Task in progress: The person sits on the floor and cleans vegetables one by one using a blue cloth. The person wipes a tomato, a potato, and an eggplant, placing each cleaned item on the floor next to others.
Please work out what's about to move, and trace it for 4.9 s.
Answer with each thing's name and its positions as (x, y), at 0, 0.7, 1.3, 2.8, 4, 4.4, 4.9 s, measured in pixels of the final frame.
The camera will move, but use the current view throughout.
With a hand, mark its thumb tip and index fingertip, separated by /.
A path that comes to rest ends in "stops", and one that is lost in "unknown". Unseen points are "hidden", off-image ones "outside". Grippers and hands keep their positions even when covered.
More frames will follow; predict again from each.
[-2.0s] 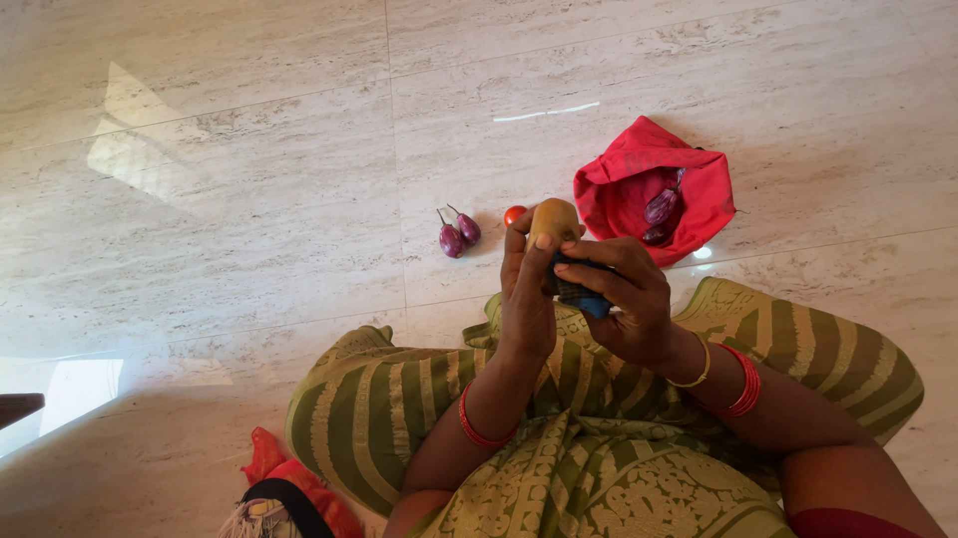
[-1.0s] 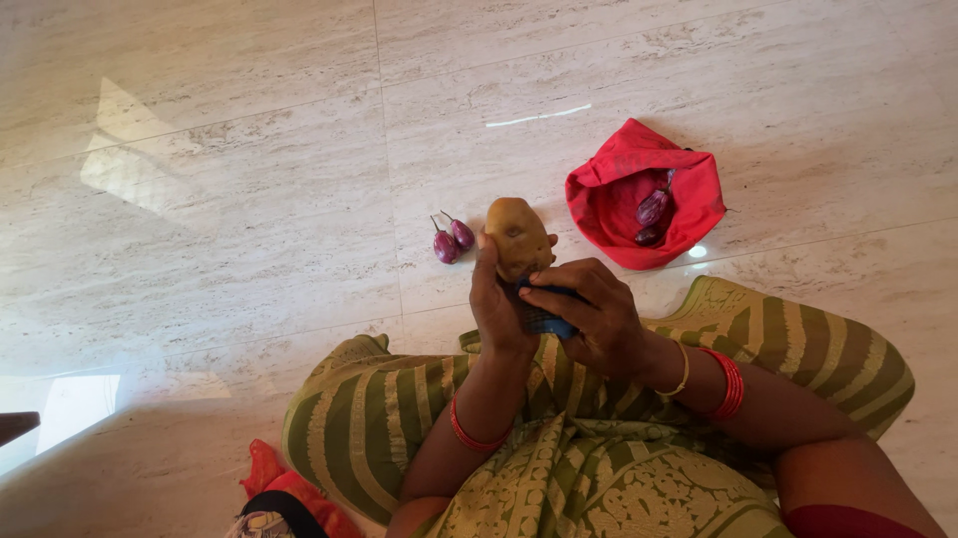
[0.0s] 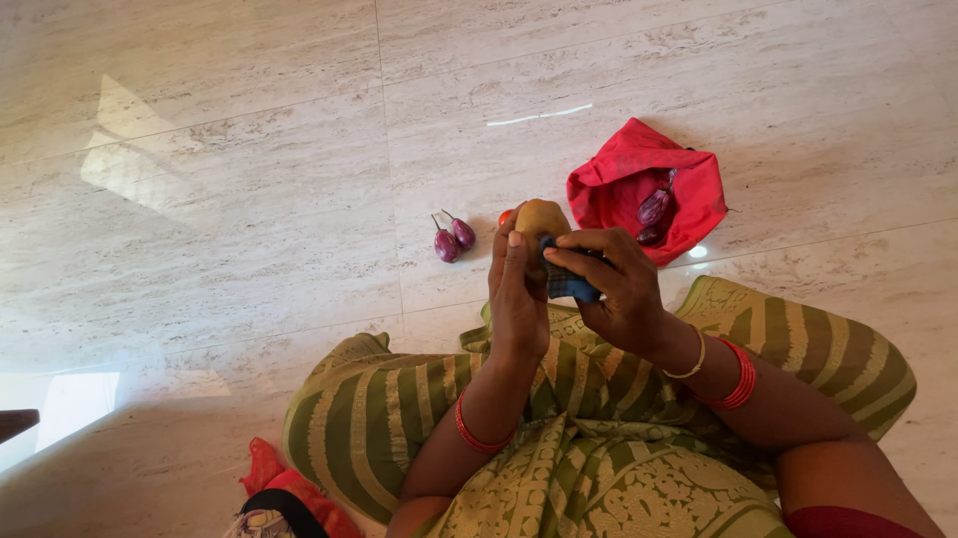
potato: (540, 229) (536, 238) (526, 236) (518, 232) (505, 231) (446, 229) (365, 181)
blue checked cloth: (566, 275) (590, 258) (583, 255) (580, 264) (568, 268) (513, 215) (428, 188)
left hand: (508, 236)/(522, 207) (525, 239)/(534, 217) (496, 234)/(513, 212) (540, 248)/(514, 205) (500, 237)/(494, 203) (453, 229)/(437, 203) (364, 231)/(371, 197)
right hand: (572, 276)/(553, 251) (596, 254)/(579, 230) (585, 253)/(570, 230) (575, 263)/(563, 239) (565, 271)/(550, 247) (509, 224)/(487, 197) (403, 223)/(393, 170)

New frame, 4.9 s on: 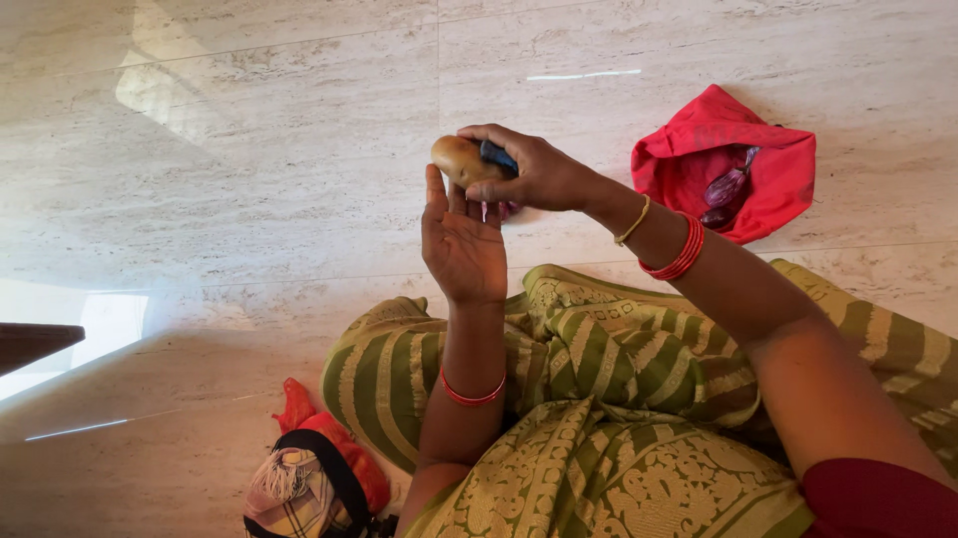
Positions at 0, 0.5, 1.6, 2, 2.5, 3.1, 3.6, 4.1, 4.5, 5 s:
potato: (464, 160) (557, 153) (536, 152) stops
blue checked cloth: (498, 157) (573, 162) (702, 159) (718, 169) (703, 196) (672, 197) (642, 186) (672, 188) (630, 201) (597, 222)
large long-stemmed purple eggplant: (724, 187) (724, 187) (724, 187) (706, 193) (686, 199) (638, 212) (607, 210) (621, 217) (601, 215) (571, 196)
left hand: (429, 199)/(436, 162) (439, 188)/(446, 158) (439, 190)/(449, 165) (451, 188)/(463, 167) (472, 188)/(481, 164) (589, 192)/(614, 164) (605, 196)/(601, 162) (615, 202)/(615, 165) (589, 193)/(586, 157) (543, 183)/(552, 167)
right hand: (469, 194)/(461, 134) (546, 172)/(572, 149) (694, 147)/(695, 158) (683, 193)/(702, 161) (670, 201)/(676, 204) (640, 264)/(617, 193) (634, 198)/(644, 137) (661, 184)/(672, 160) (625, 214)/(616, 184) (608, 251)/(588, 236)

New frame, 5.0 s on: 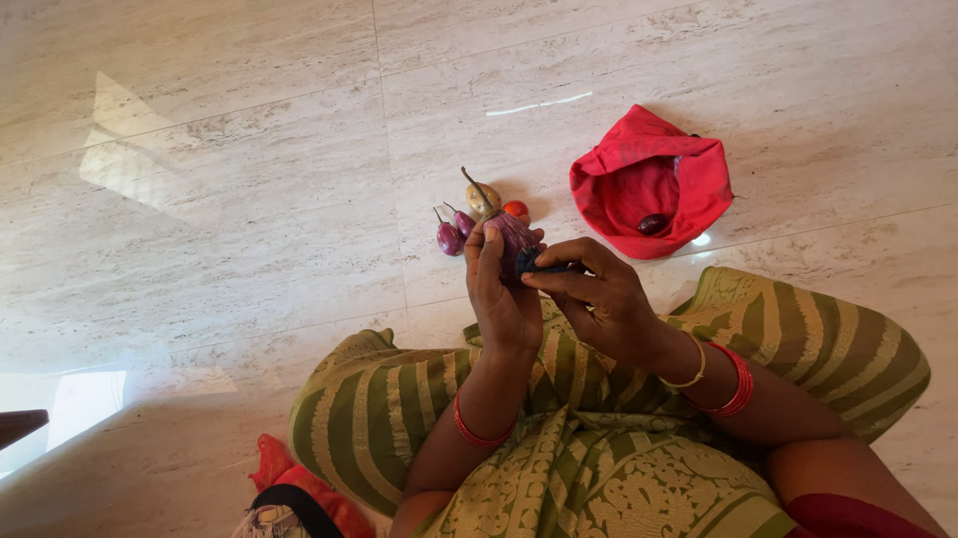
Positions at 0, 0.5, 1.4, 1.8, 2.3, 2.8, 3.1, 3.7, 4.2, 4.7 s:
blue checked cloth: (539, 265) (566, 224) (562, 254) (572, 234) (568, 232) (566, 232) (566, 232) (558, 236) (548, 249) (575, 233)
large long-stemmed purple eggplant: (512, 244) (554, 243) (529, 252) (561, 261) (560, 261) (558, 260) (559, 262) (545, 254) (519, 237) (558, 259)
left hand: (486, 234)/(493, 217) (544, 236)/(543, 208) (516, 245)/(516, 226) (553, 244)/(557, 230) (548, 245)/(557, 232) (550, 242)/(559, 231) (550, 242)/(559, 231) (525, 237)/(538, 227) (496, 239)/(499, 203) (595, 266)/(553, 202)
right hand: (554, 290)/(532, 279) (577, 246)/(566, 237) (564, 269)/(562, 257) (583, 253)/(578, 235) (578, 255)/(572, 233) (578, 254)/(572, 233) (579, 255)/(572, 234) (576, 256)/(562, 238) (563, 262)/(551, 250) (595, 243)/(584, 233)

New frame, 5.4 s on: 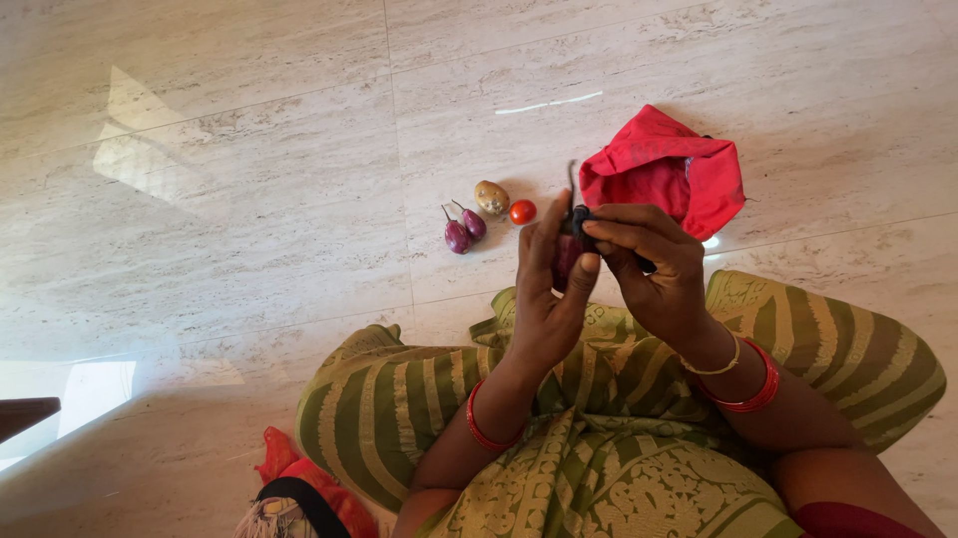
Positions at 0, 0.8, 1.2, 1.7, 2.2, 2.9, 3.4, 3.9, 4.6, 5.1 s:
blue checked cloth: (584, 226) (562, 246) (575, 237) (581, 235) (584, 232) (588, 227) (541, 258) (558, 245) (548, 258) (546, 257)
large long-stemmed purple eggplant: (569, 257) (536, 245) (563, 253) (569, 259) (571, 259) (582, 265) (505, 251) (540, 259) (524, 261) (522, 259)
left hand: (597, 253)/(558, 197) (512, 243)/(505, 202) (557, 248)/(560, 207) (573, 250)/(575, 211) (579, 250)/(582, 211) (573, 252)/(579, 208) (474, 242)/(467, 206) (521, 239)/(517, 207) (489, 238)/(499, 212) (484, 235)/(499, 208)
right hand: (601, 241)/(591, 227) (578, 255)/(571, 245) (592, 248)/(590, 236) (596, 244)/(593, 234) (600, 242)/(598, 231) (601, 241)/(603, 222) (562, 276)/(550, 267) (579, 255)/(569, 247) (564, 274)/(555, 264) (564, 272)/(555, 264)

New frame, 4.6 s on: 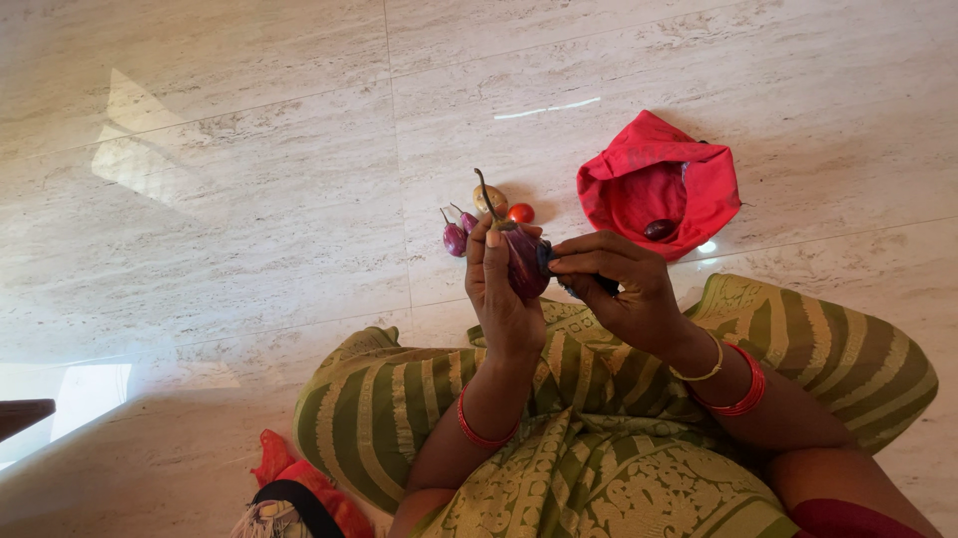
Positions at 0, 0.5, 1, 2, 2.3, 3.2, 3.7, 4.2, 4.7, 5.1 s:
blue checked cloth: (548, 259) (546, 258) (556, 250) (541, 276) (548, 259) (627, 236) (561, 237) (539, 270) (537, 297) (549, 277)
large long-stemmed purple eggplant: (524, 262) (523, 259) (543, 265) (507, 269) (532, 260) (573, 279) (557, 276) (511, 270) (500, 269) (516, 275)
left hand: (490, 238)/(500, 212) (485, 236)/(499, 208) (517, 239)/(524, 212) (475, 240)/(476, 225) (495, 232)/(509, 218) (584, 252)/(592, 238) (542, 242)/(556, 233) (474, 241)/(487, 225) (456, 240)/(475, 218) (482, 238)/(496, 232)
right hand: (564, 275)/(555, 265) (564, 273)/(555, 264) (574, 263)/(569, 253) (558, 291)/(550, 283) (566, 275)/(561, 265) (615, 232)/(627, 214) (577, 261)/(575, 246) (557, 291)/(547, 284) (548, 310)/(537, 304) (563, 287)/(560, 281)

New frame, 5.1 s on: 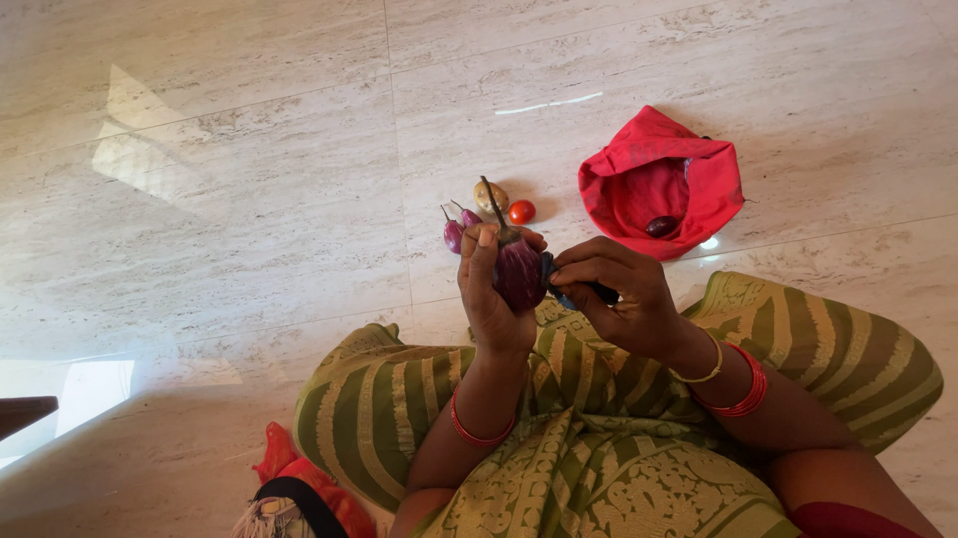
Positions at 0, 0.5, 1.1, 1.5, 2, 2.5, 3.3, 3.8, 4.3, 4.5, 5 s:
blue checked cloth: (551, 275) (573, 255) (552, 260) (542, 272) (558, 257) (588, 244) (624, 239) (558, 258) (548, 282) (562, 266) (590, 243)
large long-stemmed purple eggplant: (518, 273) (549, 277) (530, 263) (511, 251) (528, 254) (554, 257) (570, 263) (523, 250) (512, 253) (529, 260) (574, 278)
left hand: (483, 236)/(497, 230) (528, 234)/(543, 235) (484, 232)/(524, 224) (485, 231)/(482, 216) (515, 233)/(511, 220) (574, 250)/(562, 224) (597, 260)/(589, 232) (493, 234)/(507, 212) (467, 234)/(501, 207) (492, 234)/(521, 209) (560, 237)/(582, 230)
right hand: (565, 285)/(562, 279) (576, 266)/(577, 258) (566, 279)/(561, 269) (555, 289)/(548, 281) (569, 270)/(564, 260) (592, 250)/(591, 244) (611, 236)/(615, 226) (567, 273)/(559, 259) (557, 288)/(550, 281) (568, 275)/(564, 265) (589, 255)/(594, 243)

